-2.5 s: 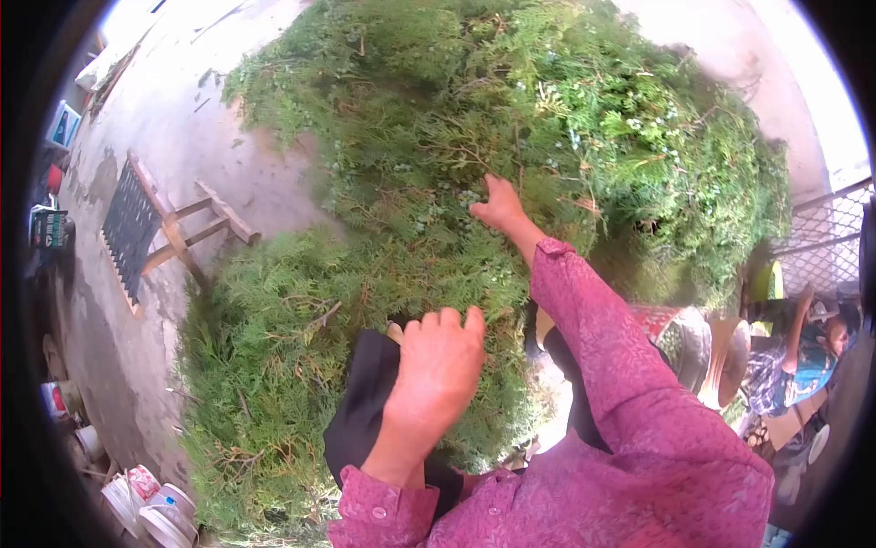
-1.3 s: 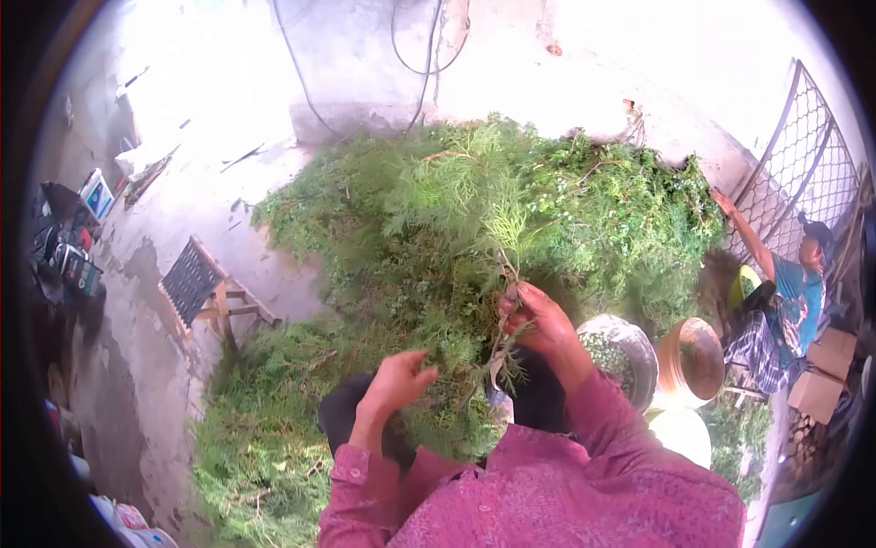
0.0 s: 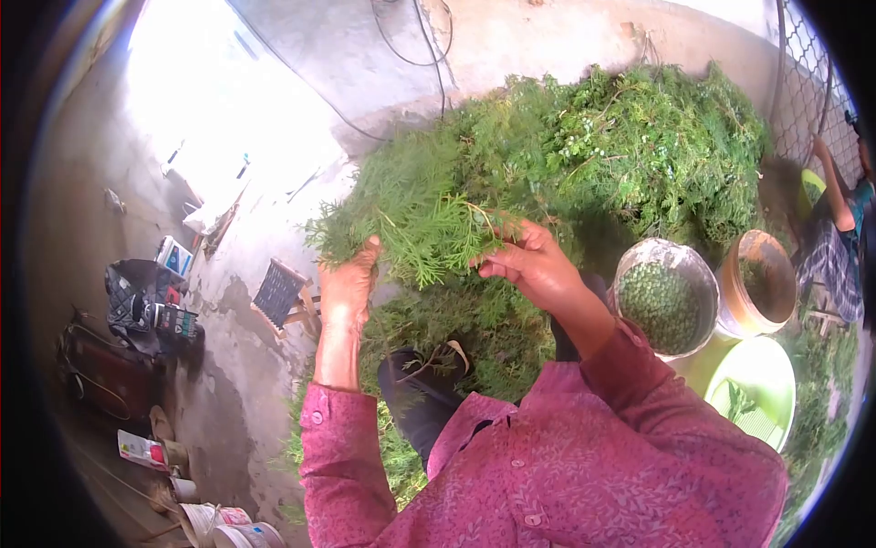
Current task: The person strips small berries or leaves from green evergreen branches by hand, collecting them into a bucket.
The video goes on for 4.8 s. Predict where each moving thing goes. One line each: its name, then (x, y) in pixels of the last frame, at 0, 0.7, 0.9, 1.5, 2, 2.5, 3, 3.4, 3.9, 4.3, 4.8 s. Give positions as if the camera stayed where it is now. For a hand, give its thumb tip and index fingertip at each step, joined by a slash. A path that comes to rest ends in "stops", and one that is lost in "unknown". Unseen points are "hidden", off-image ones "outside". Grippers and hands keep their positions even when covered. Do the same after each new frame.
small evergreen branch: (411, 219) (428, 235) (426, 234) (408, 303) (413, 295) (418, 297) (285, 289) (278, 363) hidden hidden hidden
left hand: (377, 246)/(367, 239) (381, 254)/(384, 248) (371, 261)/(378, 250) (355, 307)/(356, 294) (372, 300)/(372, 290) (365, 293)/(362, 284) (289, 286)/(294, 286) (271, 387)/(261, 385) (390, 336)/(374, 318) (455, 307)/(446, 297) (446, 282)/(440, 270)
right hand: (489, 248)/(476, 226) (492, 238)/(487, 215) (487, 250)/(480, 241) (526, 313)/(519, 322) (466, 314)/(465, 315) (496, 300)/(495, 329) (656, 276)/(656, 258) (632, 289)/(635, 275) (564, 259)/(565, 245) (490, 266)/(496, 264) (496, 249)/(500, 245)

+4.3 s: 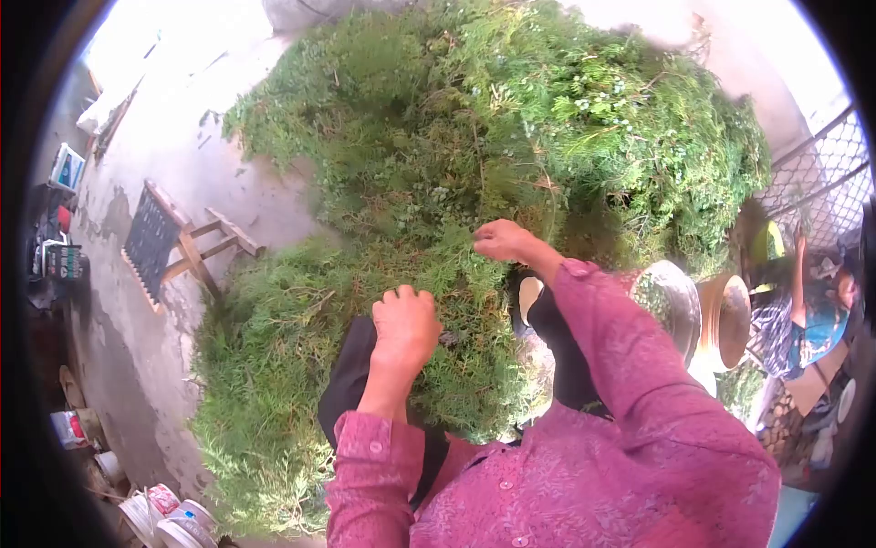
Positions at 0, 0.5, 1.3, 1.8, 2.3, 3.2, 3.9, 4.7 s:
large evergreen branch with cones: (482, 185) (478, 168) (506, 313) (511, 362) (548, 397) (531, 453) (467, 450) (473, 446)
left hand: (432, 324)/(418, 304) (429, 291)/(418, 266) (516, 315)/(507, 320) (475, 373)/(481, 363) (527, 442)/(536, 432) (504, 481)/(492, 469) (441, 508)/(431, 475) (461, 496)/(468, 456)
right hand: (478, 249)/(479, 240) (470, 207)/(473, 200) (517, 428)/(508, 423) (551, 458)/(541, 440) (637, 425)/(649, 389) (636, 451)/(648, 410) (662, 440)/(646, 431) (670, 462)/(654, 459)

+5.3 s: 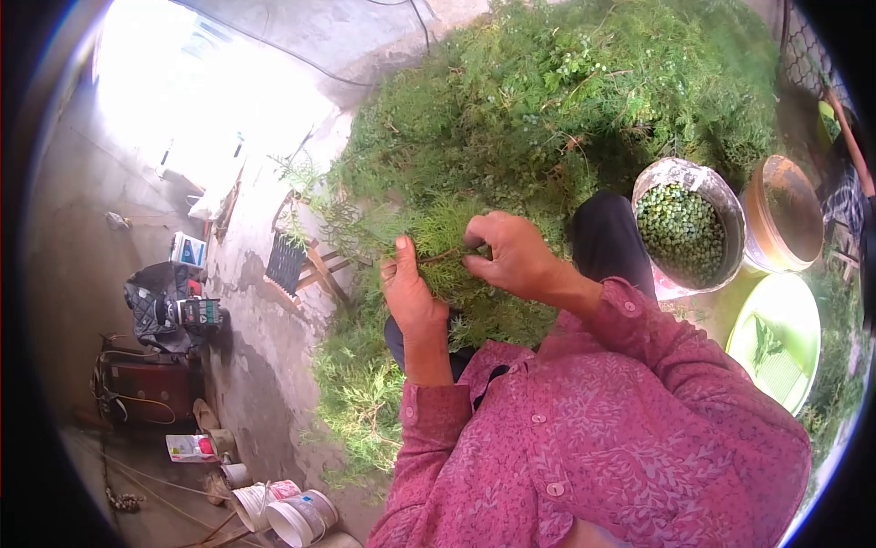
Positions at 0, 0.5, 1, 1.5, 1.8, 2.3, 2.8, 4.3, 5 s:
large evergreen branch with cones: (424, 247) (432, 256) (409, 272) (406, 280) (408, 288) (406, 287) (424, 267) (406, 266) (420, 257)
left hand: (400, 237)/(407, 238) (387, 244)/(399, 241) (376, 249)/(395, 232) (372, 259)/(404, 265) (366, 268)/(400, 270) (329, 268)/(376, 268) (357, 244)/(377, 238) (322, 255)/(338, 258) (335, 239)/(347, 255)
right hand: (472, 258)/(477, 242) (506, 185)/(504, 195) (457, 287)/(455, 257) (449, 279)/(445, 237) (455, 283)/(456, 264) (472, 271)/(469, 271) (496, 254)/(495, 257) (588, 151)/(585, 172) (547, 237)/(547, 225)

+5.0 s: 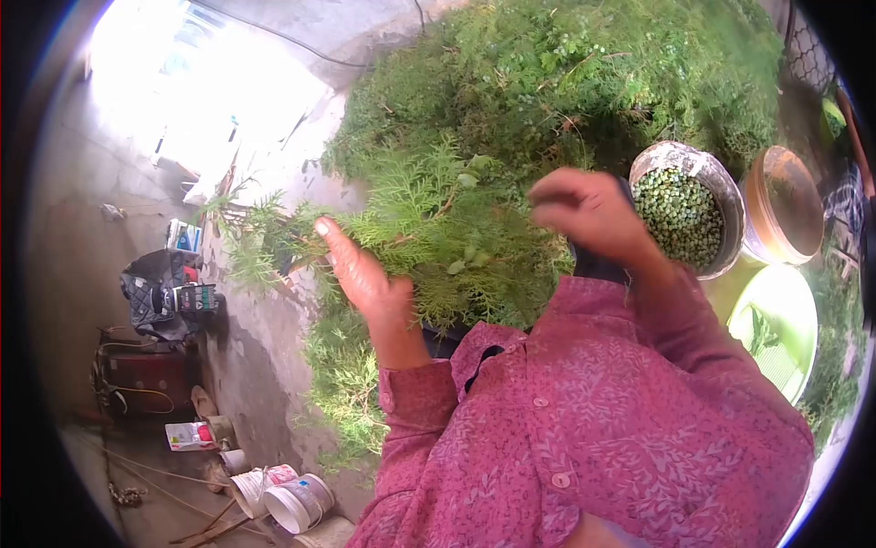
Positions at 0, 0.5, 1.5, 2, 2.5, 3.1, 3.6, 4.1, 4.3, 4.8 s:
large evergreen branch with cones: (404, 237) (384, 245) (401, 247) (398, 234) (398, 248) (365, 266) (387, 242) (396, 243) (371, 253) (379, 282)
left hand: (315, 219)/(332, 236) (309, 236)/(336, 222) (291, 232)/(313, 245) (304, 220)/(322, 239) (392, 277)/(311, 225) (257, 265)/(277, 274) unknown
right hand: (536, 217)/(537, 204) (456, 298)/(452, 253) (548, 234)/(547, 223) (621, 190)/(618, 180) (481, 298)/(479, 274) (584, 202)/(581, 189) (517, 263)/(502, 218) (522, 261)/(536, 256) (600, 203)/(601, 197) (545, 211)/(538, 162)

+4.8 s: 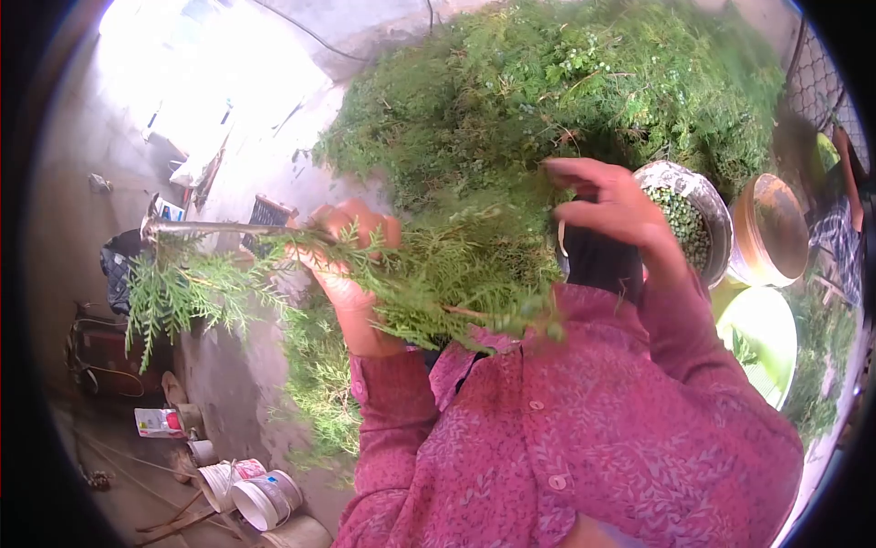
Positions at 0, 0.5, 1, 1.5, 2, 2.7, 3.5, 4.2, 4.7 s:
large evergreen branch with cones: (390, 267) (413, 264) (458, 252) (442, 238) (429, 234) (415, 240) (426, 238) (396, 240) (400, 241)
left hand: (276, 240)/(329, 237) (316, 265)/(360, 203) (400, 232)/(426, 229) (378, 231)/(410, 217) (367, 234)/(390, 227) (341, 241)/(369, 230) (363, 238)/(396, 224) (331, 236)/(358, 224) (342, 242)/(368, 231)
right hand: (559, 211)/(552, 164) (473, 225)/(485, 217) (483, 201)/(481, 197) (467, 253)/(457, 228) (460, 273)/(458, 249) (514, 246)/(504, 244) (465, 247)/(463, 236) (522, 273)/(508, 278) (448, 294)/(429, 273)

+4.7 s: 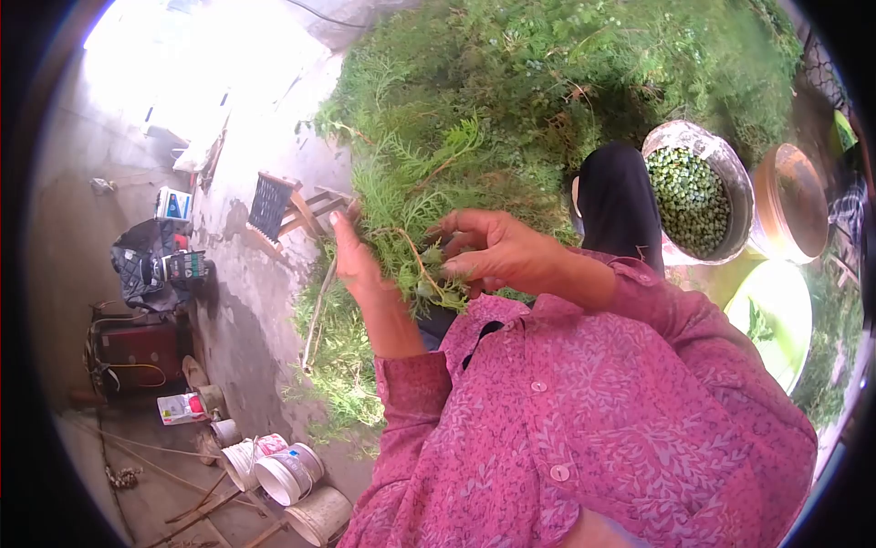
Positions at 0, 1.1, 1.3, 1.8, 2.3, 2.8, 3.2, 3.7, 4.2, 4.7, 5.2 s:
large evergreen branch with cones: (397, 212) (377, 208) (381, 207) (395, 200) (411, 191) (382, 197) (395, 218) (398, 233) (409, 225) (433, 226) (414, 230)
handful of green cones: (438, 267) (456, 232) (453, 229) (470, 243) (531, 274) hidden hidden hidden hidden hidden hidden
left hand: (336, 218)/(364, 202) (306, 227)/(322, 207) (310, 222)/(331, 204) (319, 207)/(346, 202) (336, 177)/(351, 188) (288, 205)/(302, 189) (301, 231)/(328, 214) (311, 249)/(343, 232) (312, 242)/(346, 225) (342, 229)/(374, 226) (330, 231)/(345, 222)
right hand: (449, 271)/(429, 247) (453, 250)/(447, 233) (445, 250)/(436, 238) (453, 216)/(452, 225) (507, 259)/(505, 288) (693, 178)/(706, 152) (522, 223)/(513, 201) (420, 222)/(415, 202) (436, 206)/(424, 211) (479, 201)/(479, 193) (701, 160)/(711, 140)

